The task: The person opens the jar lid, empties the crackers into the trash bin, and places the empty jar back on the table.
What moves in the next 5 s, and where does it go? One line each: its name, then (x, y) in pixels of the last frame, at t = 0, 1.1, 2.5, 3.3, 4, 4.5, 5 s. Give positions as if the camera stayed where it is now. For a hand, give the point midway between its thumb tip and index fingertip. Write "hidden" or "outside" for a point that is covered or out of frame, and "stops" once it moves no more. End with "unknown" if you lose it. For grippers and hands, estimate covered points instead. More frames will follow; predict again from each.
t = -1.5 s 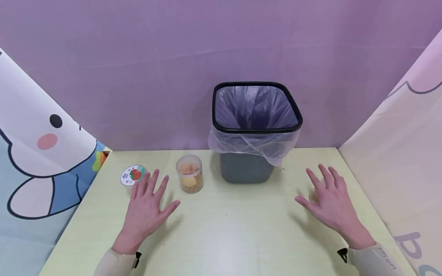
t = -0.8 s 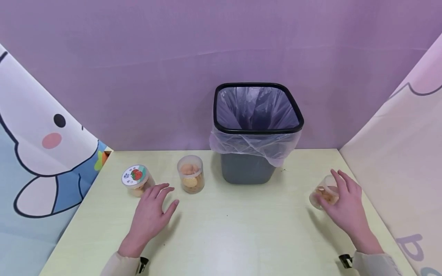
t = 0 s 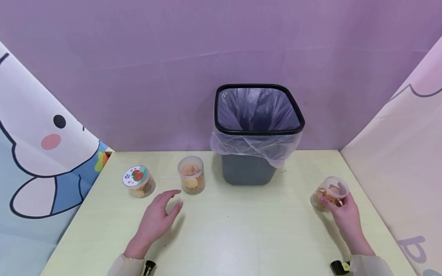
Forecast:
clear plastic jar of crackers: (327, 195) (294, 205) (244, 219) (239, 221) stops
clear round plastic lid: (336, 187) (299, 197) (246, 211) (240, 213) stops
left hand: (179, 198) (189, 200) (226, 209) (239, 214) stops
right hand: (327, 190) (291, 203) (239, 218) (234, 221) stops

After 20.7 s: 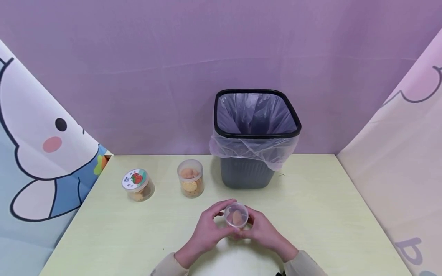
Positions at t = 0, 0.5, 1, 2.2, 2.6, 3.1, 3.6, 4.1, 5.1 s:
clear round plastic lid: (235, 215) (236, 214) (237, 214) (236, 213) (232, 208) (223, 205) (210, 202) (201, 202) (202, 213)
left hand: (236, 216) (233, 215) (231, 213) (236, 214) (233, 209) (224, 206) (212, 202) (201, 203) (204, 210)

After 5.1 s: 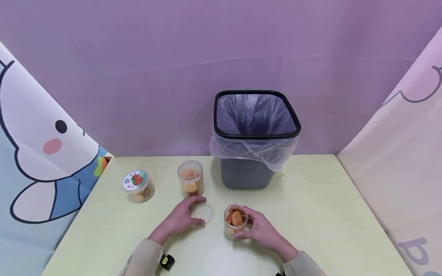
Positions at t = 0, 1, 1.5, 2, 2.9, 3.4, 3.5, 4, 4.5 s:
clear plastic jar of crackers: (235, 222) (236, 223) (235, 222) (235, 223) (237, 224) (237, 223) (238, 222) (259, 202) (291, 185)
left hand: (204, 211) (204, 193) (209, 165) (215, 134) (220, 118) stops
right hand: (230, 223) (230, 222) (229, 222) (229, 223) (231, 225) (231, 223) (233, 221) (255, 200) (287, 181)

